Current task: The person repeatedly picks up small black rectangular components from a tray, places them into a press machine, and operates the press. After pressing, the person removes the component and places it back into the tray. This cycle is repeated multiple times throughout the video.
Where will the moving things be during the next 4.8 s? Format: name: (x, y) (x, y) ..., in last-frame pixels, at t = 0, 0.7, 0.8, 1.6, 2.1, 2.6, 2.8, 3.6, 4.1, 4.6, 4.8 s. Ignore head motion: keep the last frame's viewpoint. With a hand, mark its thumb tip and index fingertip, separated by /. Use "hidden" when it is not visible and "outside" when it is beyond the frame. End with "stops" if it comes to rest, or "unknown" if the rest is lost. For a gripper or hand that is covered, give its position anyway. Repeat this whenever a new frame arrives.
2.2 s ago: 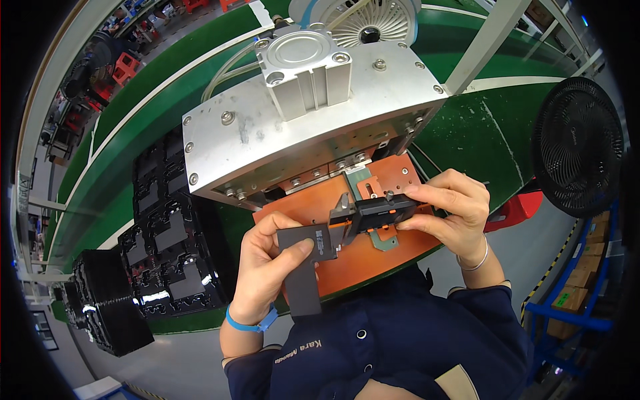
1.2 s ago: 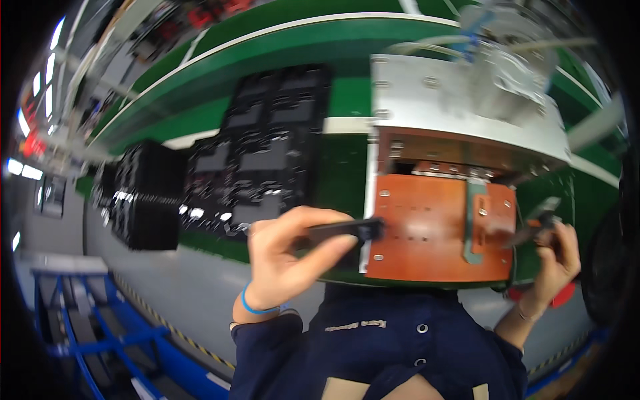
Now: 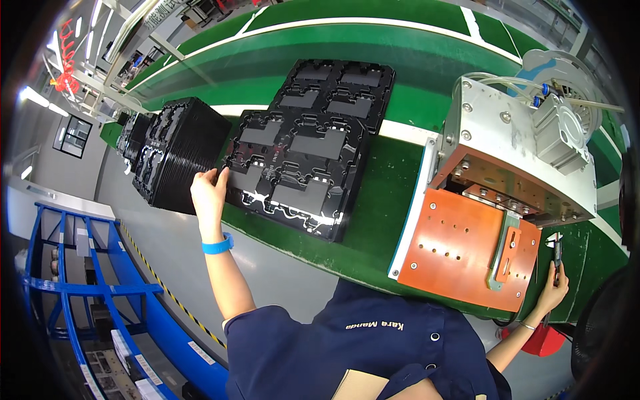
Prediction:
black L-shaped battery cell: (245, 179) (225, 162) (234, 140) (300, 98) stops
black plastic tray of cells: (292, 172) (278, 155) (290, 132) (342, 85) stops
black L-shaped battery cell: hidden hidden hidden (267, 139) (271, 135) (356, 208) (435, 259) (433, 273) (430, 271) (448, 240) (448, 238)
left hand: (226, 168)/(213, 170) (203, 144)/(207, 132) (211, 121)/(215, 109) (276, 93)/(266, 88) (271, 121)/(258, 127) (365, 185)/(335, 196) (443, 250)/(429, 245) (414, 282)/(440, 272) (413, 278)/(441, 271) (442, 251)/(467, 241) (446, 247)/(468, 237)
right hand: (553, 266)/(562, 262) (530, 281)/(536, 273) (531, 281)/(537, 274) (533, 281)/(534, 277) (537, 280)/(537, 275) (540, 281)/(542, 279) (493, 276)/(500, 271) (474, 262)/(480, 246) (489, 264)/(497, 251) (474, 281)/(485, 258) (470, 284)/(482, 259)

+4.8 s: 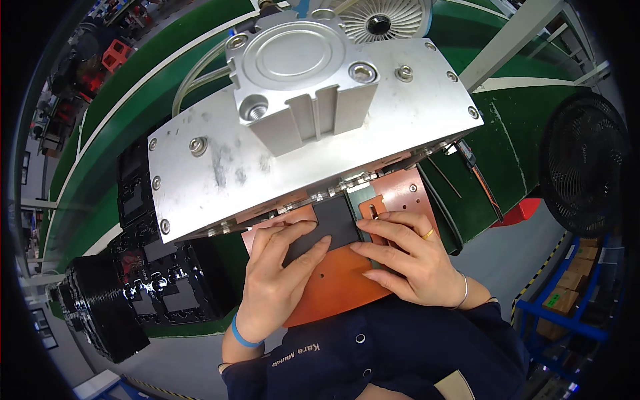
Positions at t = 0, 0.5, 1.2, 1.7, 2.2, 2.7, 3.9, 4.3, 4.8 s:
black L-shaped battery cell: (332, 226) (330, 228) (339, 244) (339, 250) (339, 247) (341, 243) (341, 236) (339, 236) (336, 224)
right hand: (369, 274)/(361, 248) (369, 279)/(358, 252) (367, 283)/(357, 249) (365, 284)/(357, 250) (368, 284)/(366, 254) (374, 268)/(383, 249) (361, 277)/(355, 242) (359, 277)/(355, 242) (371, 270)/(369, 230)

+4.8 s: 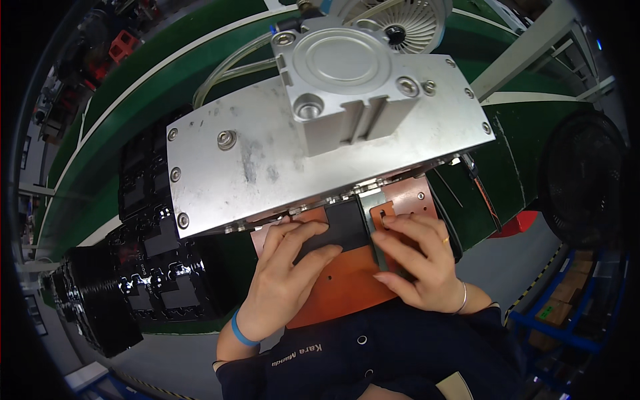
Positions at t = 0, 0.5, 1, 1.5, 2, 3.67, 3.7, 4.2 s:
digital caliper: (470, 167) (470, 167) (470, 167) (469, 165) (485, 164) (400, 237) (400, 237) (396, 241)
black L-shaped battery cell: (340, 228) (355, 265) (339, 317) (299, 268) (309, 272) (315, 276) stops
left hand: (318, 265)/(334, 247) (330, 290)/(343, 287) (324, 313)/(340, 282) (304, 270)/(294, 243) (308, 264)/(299, 253) (313, 271)/(305, 258) stops
right hand: (377, 274)/(378, 233) (369, 255)/(362, 236) (381, 321)/(373, 325) (474, 192)/(481, 175) (489, 190)/(496, 170) (409, 250)/(424, 209) (408, 250)/(424, 210) (406, 253)/(420, 214)

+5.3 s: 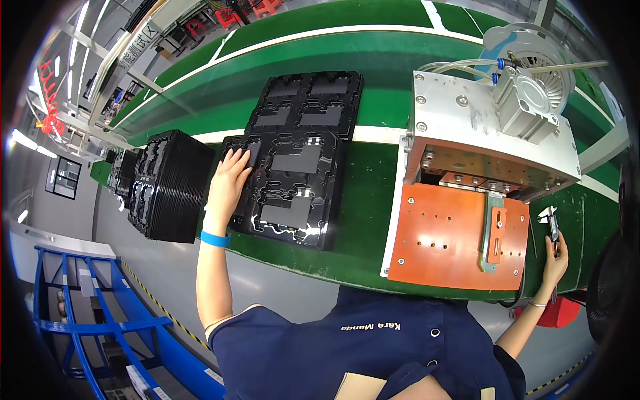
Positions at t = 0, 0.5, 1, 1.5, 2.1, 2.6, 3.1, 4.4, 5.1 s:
black L-shaped battery cell: (299, 160) (300, 161) (346, 205) (453, 251) (452, 252) (464, 229) (466, 213) (458, 226) (460, 220)
left hand: (244, 168)/(247, 151) (297, 172)/(289, 152) (338, 224)/(328, 214) (425, 277)/(433, 254) (412, 278)/(437, 264) (423, 257)/(448, 242) (428, 240)/(454, 225) (430, 246)/(450, 232) (432, 244)/(452, 231)
right hand: (549, 239)/(558, 230) (550, 236)/(560, 226) (552, 242)/(553, 239) (460, 251)/(462, 235) (466, 250)/(469, 238) (476, 264)/(488, 247) (466, 271)/(478, 249) (449, 285)/(462, 264) (451, 282)/(463, 264)

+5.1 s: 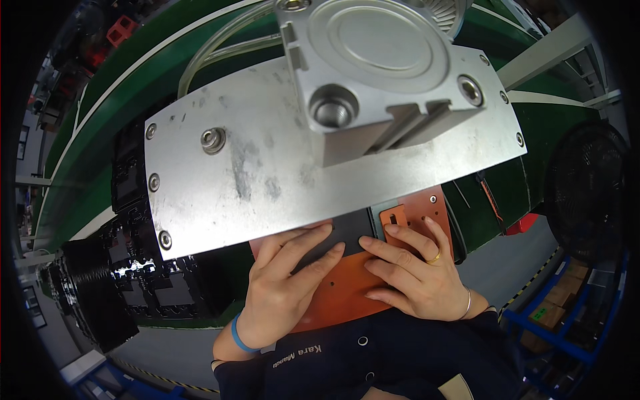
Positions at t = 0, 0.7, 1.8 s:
digital caliper: (481, 181) (481, 181) (496, 168)
black L-shaped battery cell: (346, 233) (361, 260) (302, 272)
left hand: (326, 266)/(341, 248) (325, 296)/(342, 284) (312, 265)/(312, 240)
right hand: (369, 294)/(375, 271) (374, 276)/(363, 254) (502, 195)/(512, 183)

